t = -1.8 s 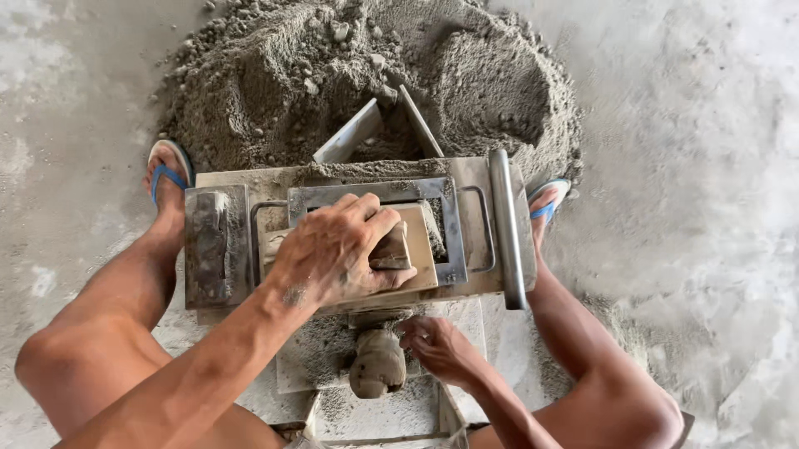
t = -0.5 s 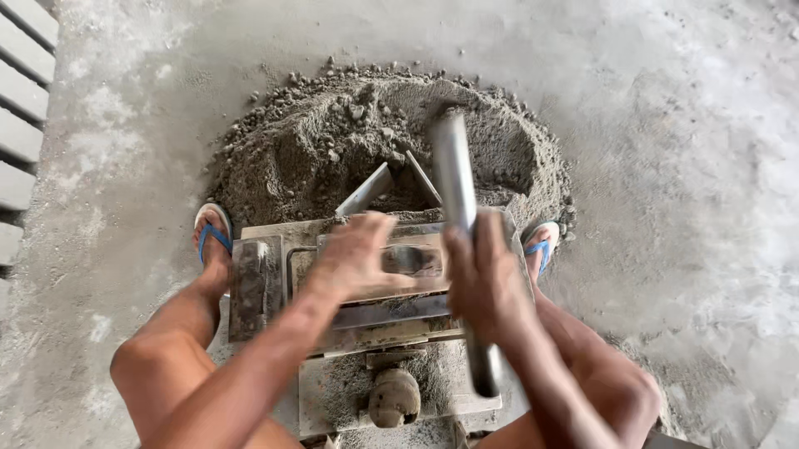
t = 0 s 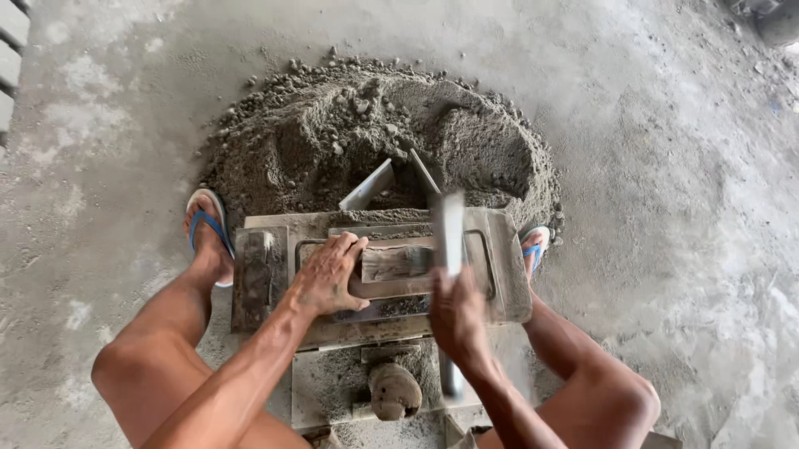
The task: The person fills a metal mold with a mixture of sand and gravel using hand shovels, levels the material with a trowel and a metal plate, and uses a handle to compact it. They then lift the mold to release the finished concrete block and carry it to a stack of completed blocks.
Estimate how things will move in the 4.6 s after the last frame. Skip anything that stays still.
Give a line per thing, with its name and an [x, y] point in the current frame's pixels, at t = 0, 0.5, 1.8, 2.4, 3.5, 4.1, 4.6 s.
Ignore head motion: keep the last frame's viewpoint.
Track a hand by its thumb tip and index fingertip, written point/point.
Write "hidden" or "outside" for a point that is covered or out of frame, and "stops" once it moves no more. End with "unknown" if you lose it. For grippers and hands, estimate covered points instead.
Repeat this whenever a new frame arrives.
wooden tamper block with handle: [393, 264] [387, 260] [397, 278] [406, 254] [103, 291] outside outside
steel pipe: [451, 293] [426, 299] [437, 332] [491, 312] [489, 284] stops
left hand: [366, 311]/[364, 245] [373, 306]/[357, 252] [372, 314]/[363, 243] [414, 298]/[404, 236] [124, 325]/[100, 274] outside outside
right hand: [424, 262]/[432, 288] [423, 270]/[416, 303] [435, 285]/[415, 311] [489, 285]/[476, 310] [153, 297]/[109, 261] outside outside

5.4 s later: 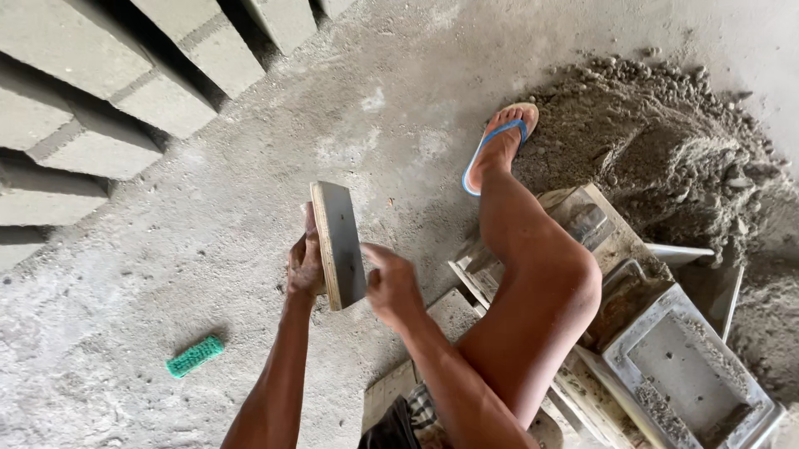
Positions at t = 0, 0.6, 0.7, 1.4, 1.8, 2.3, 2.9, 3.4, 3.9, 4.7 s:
left hand: [318, 241]/[329, 246] [325, 248]/[322, 254] [333, 260]/[314, 254] [744, 342]/[757, 308] [721, 408]/[747, 393] outside outside outside outside [740, 386]/[734, 347]
right hand: [377, 281]/[364, 261] [370, 277]/[361, 267] [372, 271]/[365, 259] outside [742, 448]/[747, 401] outside outside outside outside outside

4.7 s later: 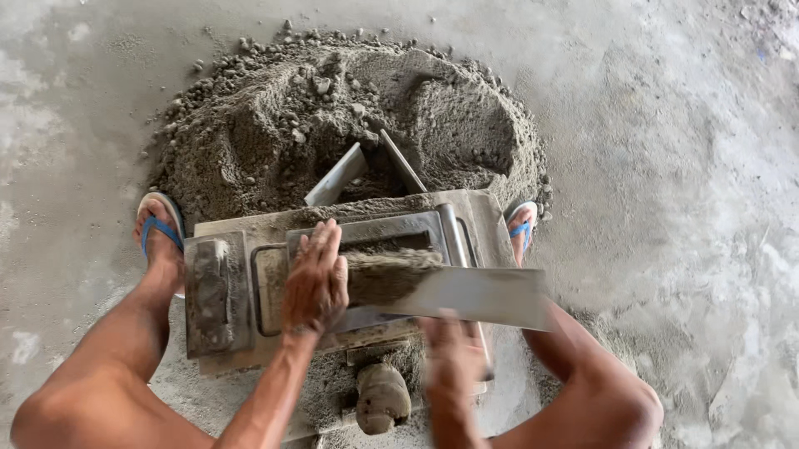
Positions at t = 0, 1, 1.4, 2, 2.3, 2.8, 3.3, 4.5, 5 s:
flat metal scraper sheet: [462, 296] [419, 273] [438, 225] [373, 264] [319, 290] [426, 262] [441, 208] [338, 254] [734, 332]
left hand: [343, 264]/[339, 233] [329, 263]/[326, 234] [326, 257]/[325, 228] [282, 269]/[290, 236] [228, 274]/[235, 237] [331, 263]/[329, 231] [329, 259]/[329, 228] [287, 227]/[325, 201] [710, 287]/[689, 295]
right hand: [446, 316]/[466, 308] [427, 276]/[466, 246] [459, 234]/[458, 225] [375, 276]/[393, 277] [342, 295]/[361, 281] [436, 272]/[457, 243] [455, 225]/[459, 219] [359, 278]/[358, 270] [732, 364]/[736, 341]

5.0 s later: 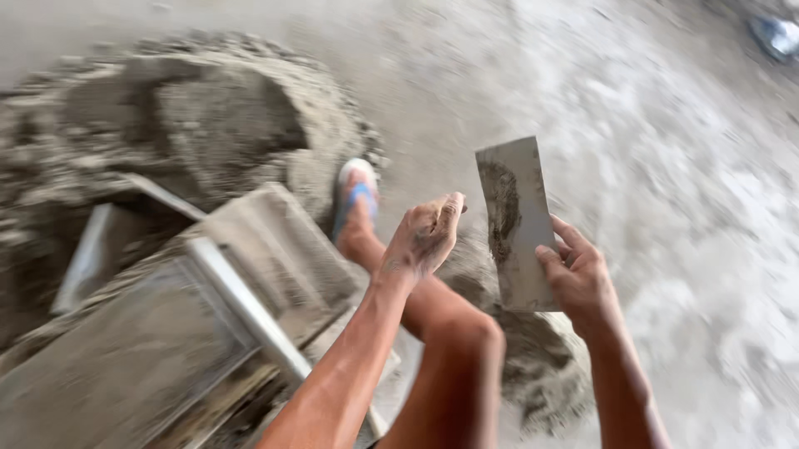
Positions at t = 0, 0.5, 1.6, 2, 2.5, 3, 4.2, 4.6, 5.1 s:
steel pipe: [268, 331] [268, 331] [268, 331] [266, 331] [270, 331] [177, 347] [108, 447] [166, 427] [181, 422]
dark metal press plate with handle: hidden hidden outside [134, 372] [155, 372] [145, 372] [110, 376] [121, 386] [122, 382]
flat metal scraper sheet: [519, 224] [539, 344] hidden hidden hidden hidden hidden hidden hidden
left hand: [460, 202]/[466, 210] [415, 243]/[418, 243] outside [129, 413]/[99, 373] [159, 396]/[126, 356] [161, 390]/[118, 339] outside/[37, 398] outside/[27, 409] outside/[38, 403]
right hand: [526, 260]/[527, 231] [532, 298]/[526, 277] [251, 323]/[263, 319] [268, 324]/[274, 327] [266, 316]/[280, 292] [82, 370]/[133, 339] outside [66, 433]/[113, 448] [99, 421]/[140, 438]

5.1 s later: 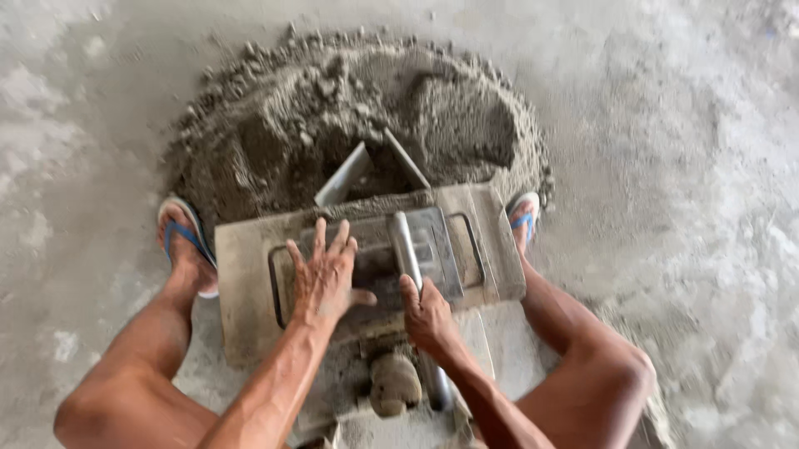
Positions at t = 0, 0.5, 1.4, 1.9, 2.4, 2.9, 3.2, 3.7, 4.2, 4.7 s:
steel pipe: [419, 309] [403, 303] [414, 306] [497, 282] [497, 247] stops
dark metal press plate with handle: [378, 264] [376, 257] [381, 269] [383, 266] [383, 266] [374, 279] [361, 230] [417, 409] [412, 401] [412, 401]
rectangular metal mold with handles: [381, 269] [381, 269] [381, 269] [381, 269] [385, 274] [375, 285] [361, 231] [416, 407] [406, 352] [391, 360]
left hand: [376, 306]/[353, 249] [364, 304]/[348, 246] [368, 309]/[348, 251] [302, 243]/[285, 233] [287, 247]/[288, 264] [268, 267]/[278, 282] [278, 189]/[278, 207] [309, 374]/[303, 381] [321, 376]/[328, 392] [315, 385]/[318, 402]
right hand: [409, 279]/[410, 303] [387, 282]/[387, 308] [389, 286]/[399, 312] [483, 260]/[482, 278] [492, 246]/[500, 242] [444, 212]/[440, 212] [448, 210]/[445, 210] [507, 346]/[499, 347] [494, 340]/[483, 359] [483, 351]/[479, 348]

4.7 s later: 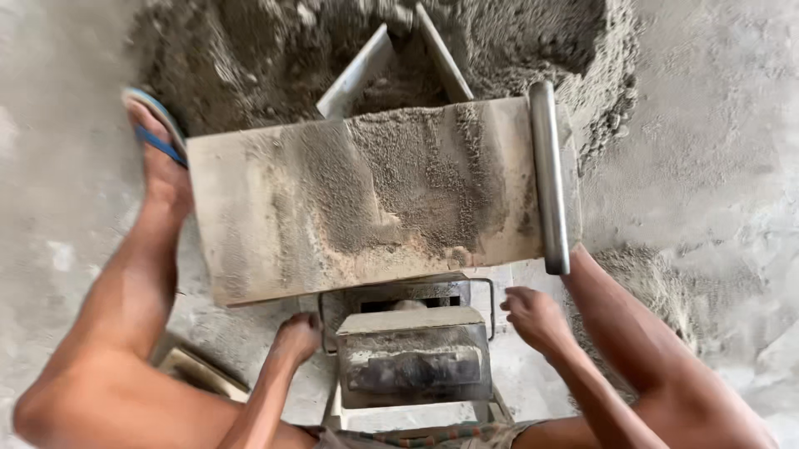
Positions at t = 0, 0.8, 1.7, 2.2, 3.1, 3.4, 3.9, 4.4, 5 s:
dark metal press plate with handle: [413, 368] [422, 369] [211, 223] [227, 270] [227, 270] hidden hidden hidden hidden
fresh concrete block: [411, 327] [411, 327] [411, 327] [414, 345] hidden hidden hidden hidden outside
left hand: [314, 318]/[318, 332] [450, 414]/[431, 362] [238, 236]/[190, 231] [313, 324]/[342, 322] unknown
right hand: [507, 303]/[502, 296] [506, 422]/[515, 362] [308, 218]/[301, 160] [471, 333]/[459, 339] unknown

